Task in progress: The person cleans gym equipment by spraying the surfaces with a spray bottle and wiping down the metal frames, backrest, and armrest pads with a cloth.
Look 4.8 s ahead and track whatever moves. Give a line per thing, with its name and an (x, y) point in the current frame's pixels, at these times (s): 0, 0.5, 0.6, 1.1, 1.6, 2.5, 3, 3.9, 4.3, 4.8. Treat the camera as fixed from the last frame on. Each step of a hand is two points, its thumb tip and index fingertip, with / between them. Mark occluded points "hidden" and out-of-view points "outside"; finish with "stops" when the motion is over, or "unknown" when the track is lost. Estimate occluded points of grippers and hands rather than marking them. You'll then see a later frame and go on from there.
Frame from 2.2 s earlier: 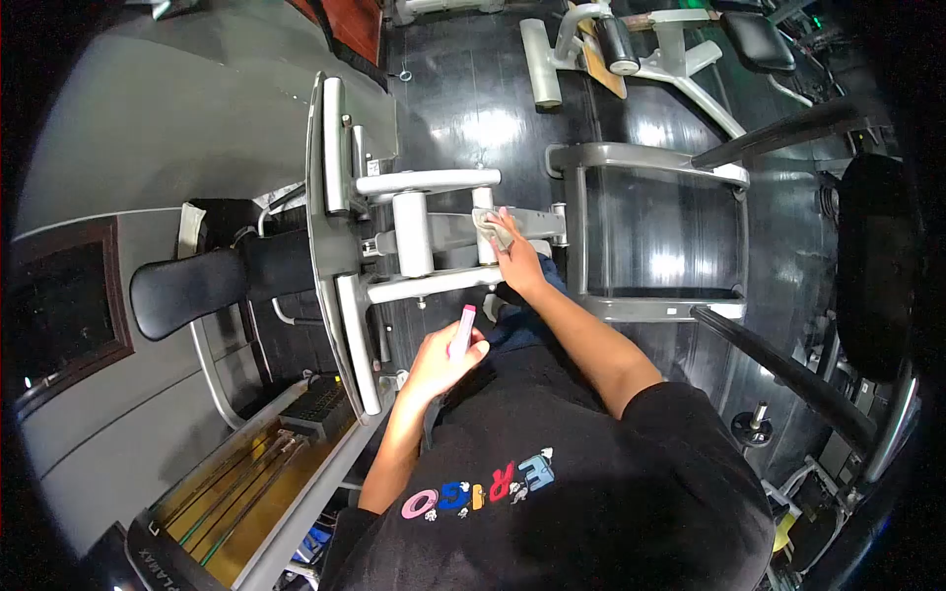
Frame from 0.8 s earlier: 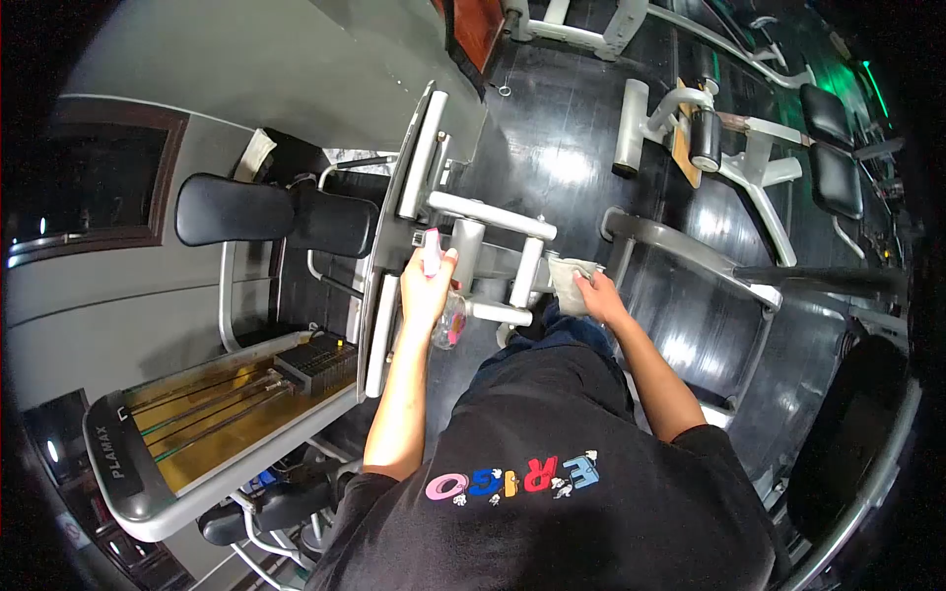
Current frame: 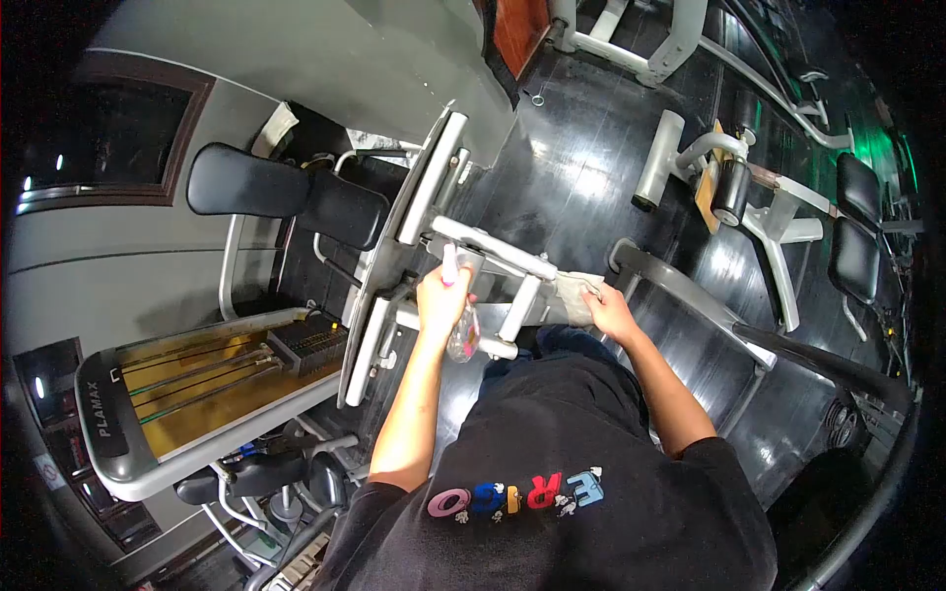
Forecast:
clear spray bottle with pink nozzle: (457, 300) (506, 333) (509, 333) (464, 359) (436, 354) (417, 369) (436, 380) (469, 348) (468, 334) (494, 333)
grey cleaning cloth: (578, 295) (593, 277) (581, 268) (443, 229) (519, 261) (456, 203) (485, 225) (494, 232) (583, 254) (515, 254)
left hand: (469, 265)/(466, 281) (528, 305)/(517, 321) (531, 308)/(523, 320) (471, 338)/(471, 339) (451, 344)/(449, 343) (433, 369)/(432, 363) (452, 377)/(449, 371) (484, 341)/(482, 337) (486, 329)/(482, 325) (512, 341)/(502, 335)
right hand: (583, 290)/(582, 285) (599, 266)/(595, 260) (591, 246)/(586, 242) (466, 263)/(440, 247) (539, 289)/(515, 276) (446, 209)/(441, 219) (494, 225)/(483, 220) (500, 239)/(506, 231) (587, 256)/(581, 247) (530, 290)/(506, 268)

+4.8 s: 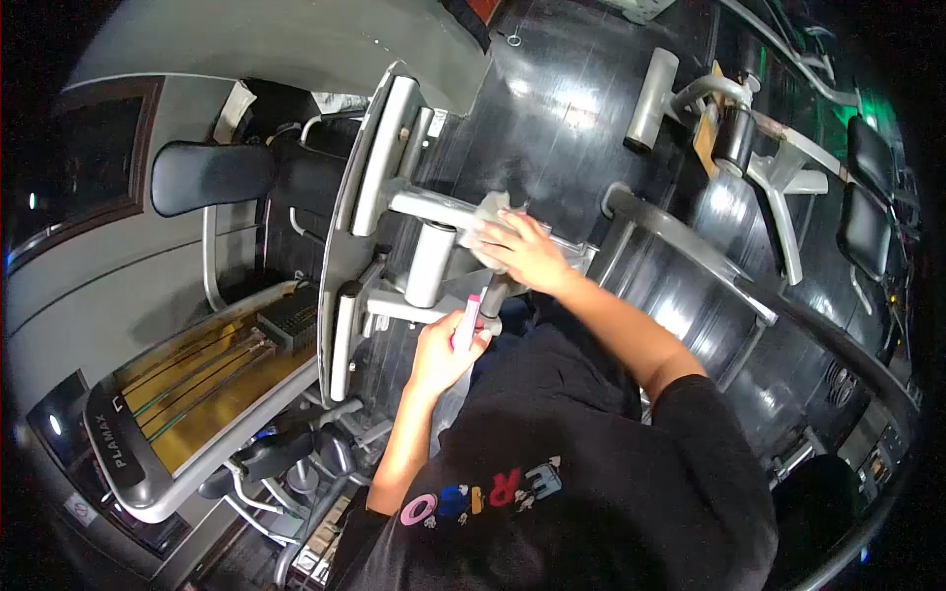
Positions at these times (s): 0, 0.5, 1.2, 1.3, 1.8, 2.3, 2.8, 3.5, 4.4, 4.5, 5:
clear spray bottle with pink nozzle: (467, 327) (484, 330) (441, 381) (425, 388) (405, 406) (409, 369) (407, 368) (399, 354) (389, 409) (391, 414) (390, 423)
grey cleaning cloth: (489, 226) (590, 257) (585, 276) (556, 261) (505, 310) (538, 398) (489, 361) (460, 349) (438, 308) (470, 332) (401, 299)
left hand: (487, 335)/(477, 326) (502, 339)/(491, 333) (456, 392)/(448, 384) (440, 398)/(433, 389) (417, 416)/(414, 411) (414, 360)/(415, 357) (414, 361)/(412, 358) (412, 358)/(407, 355) (399, 413)/(397, 409) (401, 418)/(399, 415) (399, 425)/(399, 422)
right hand: (509, 264)/(479, 244) (601, 244)/(591, 244) (588, 270)/(581, 262) (555, 266)/(558, 255) (500, 311)/(507, 302) (537, 392)/(538, 385) (490, 365)/(495, 354) (460, 353)/(467, 340) (461, 315)/(460, 306) (495, 340)/(495, 325) (404, 304)/(407, 289)

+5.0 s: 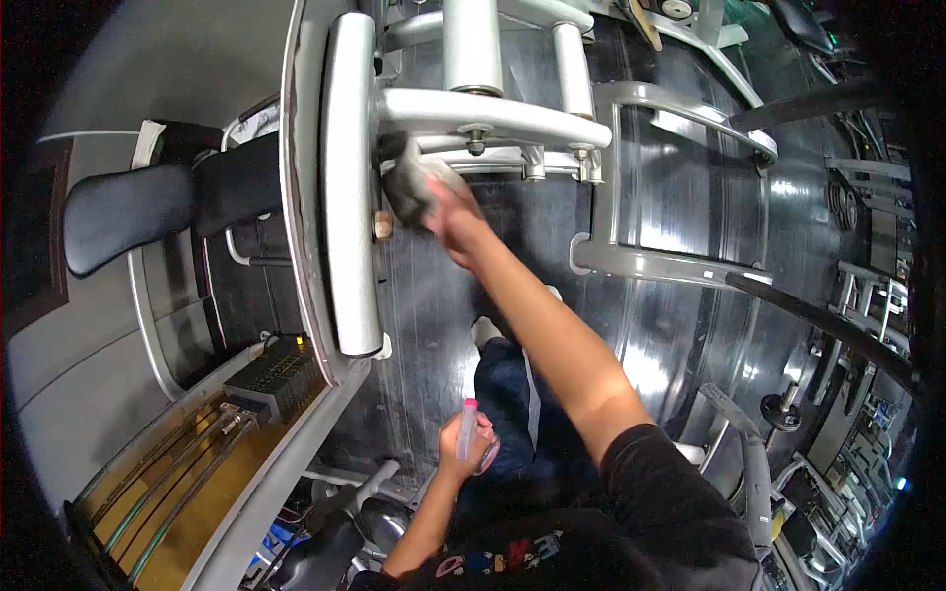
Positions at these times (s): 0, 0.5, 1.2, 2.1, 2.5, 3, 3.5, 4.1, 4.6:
clear spray bottle with pink nozzle: (470, 433) (493, 361) (562, 158) outside outside outside outside (521, 1) (521, 19)
grey cleaning cloth: (418, 183) (550, 374) (639, 244) (647, 160) (648, 101) (609, 39) outside (410, 25) outside
left hand: (489, 429)/(485, 425) (513, 357)/(508, 352) (610, 165)/(591, 146) outside outside outside outside/(541, 5) outside/(543, 15) (552, 10)/(532, 30)
right hand: (429, 180)/(422, 170) (560, 342)/(541, 350) (647, 217)/(630, 219) (651, 137)/(639, 140) (655, 81)/(645, 86) (614, 27)/(605, 30) outside (419, 16)/(407, 35) outside

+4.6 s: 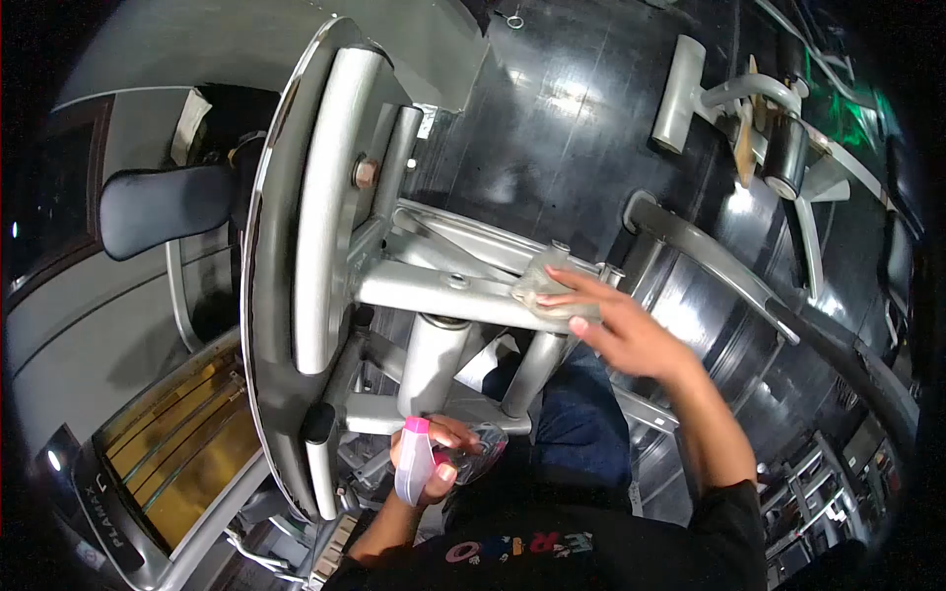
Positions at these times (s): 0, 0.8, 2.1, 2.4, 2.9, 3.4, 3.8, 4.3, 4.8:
clear spray bottle with pink nozzle: (432, 458) (426, 511) (499, 511) (526, 494) (532, 487) (573, 443) (566, 439) (554, 472) (545, 482)
grey cleaning cloth: (550, 287) (633, 358) (526, 474) (527, 502) (541, 492) (628, 444) (627, 436) (586, 346) (586, 346)
left hand: (452, 469)/(452, 440) (446, 527)/(445, 495) (511, 529)/(522, 489) (545, 518)/(551, 467) (553, 499)/(547, 481) (599, 446)/(584, 431) (589, 440)/(578, 440) (582, 475)/(570, 459) (568, 485)/(557, 471)
right hand: (573, 326)/(545, 305) (677, 351)/(656, 333) (552, 451)/(523, 448) (556, 451)/(527, 441) (548, 457)/(530, 459) (636, 422)/(627, 426) (637, 413)/(628, 416) (600, 333)/(593, 327) (590, 345)/(591, 329)

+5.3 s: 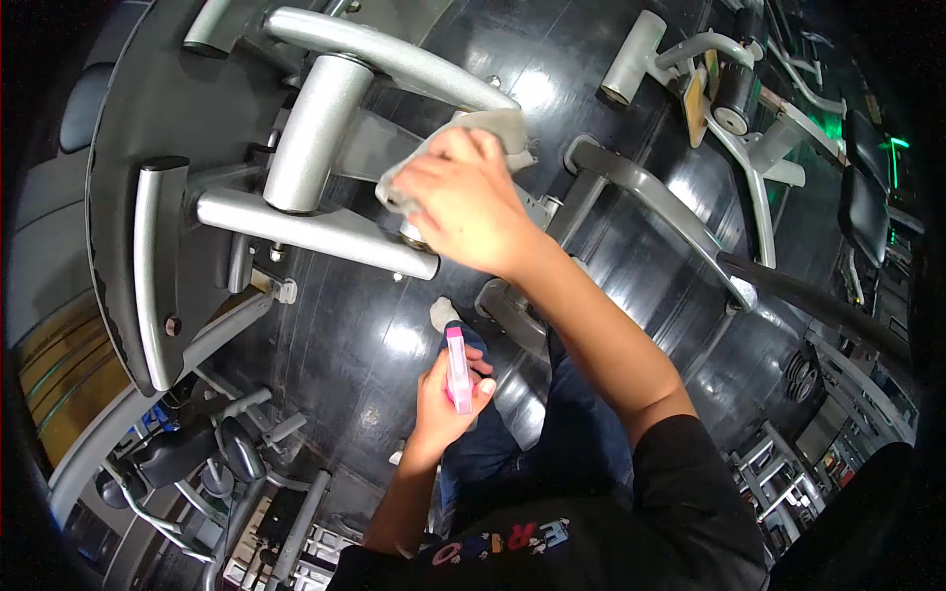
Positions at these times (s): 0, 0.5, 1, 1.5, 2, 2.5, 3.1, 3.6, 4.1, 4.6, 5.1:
clear spray bottle with pink nozzle: (460, 374) (477, 362) (495, 324) (510, 284) (493, 315) (488, 338) (480, 377) (526, 322) (535, 269) (535, 275) (501, 318)
grey cleaning cloth: (466, 148) (496, 287) (541, 274) (522, 338) (524, 186) (494, 202) (475, 202) (538, 256) (572, 316) (559, 252) (518, 213)
left hand: (492, 382)/(476, 356) (510, 371)/(493, 347) (524, 336)/(503, 312) (535, 290)/(506, 292) (520, 320)/(508, 298) (522, 337)/(502, 314) (514, 377)/(496, 346) (547, 330)/(537, 309) (551, 278)/(527, 276) (548, 281)/(534, 280) (525, 320)/(508, 307)
right hand: (424, 215)/(402, 187) (502, 276)/(486, 268) (553, 268)/(541, 264) (525, 333)/(519, 330) (520, 189)/(522, 184) (497, 208)/(503, 186) (471, 222)/(477, 190) (551, 234)/(552, 242) (573, 298)/(576, 305) (566, 248)/(560, 250) (517, 209)/(526, 193)

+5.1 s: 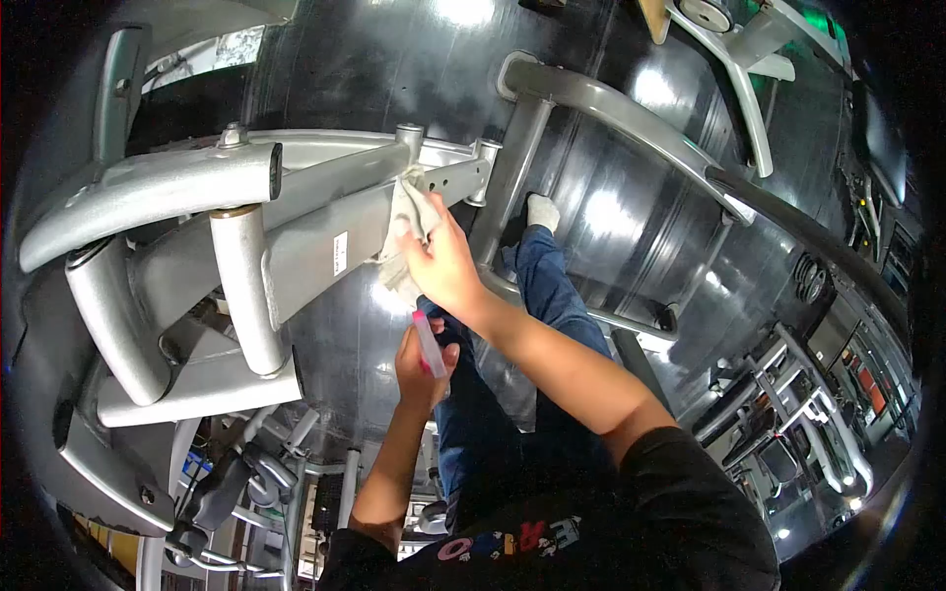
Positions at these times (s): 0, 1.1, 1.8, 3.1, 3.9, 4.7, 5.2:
clear spray bottle with pink nozzle: (430, 346) (433, 323) (452, 330) (357, 479) (295, 542) (248, 580) outside
grey cleaning cloth: (406, 229) (482, 155) (488, 166) (196, 293) (436, 474) (261, 589) outside
left hand: (457, 343)/(438, 328) (461, 321)/(438, 305) (474, 332)/(456, 317) (388, 489)/(364, 467) (320, 557)/(300, 536) outside/(247, 578) outside
right hand: (401, 226)/(411, 195) (477, 167)/(482, 153) (483, 173)/(483, 172) (226, 329)/(213, 288) (432, 480)/(422, 445) outside/(253, 574) outside

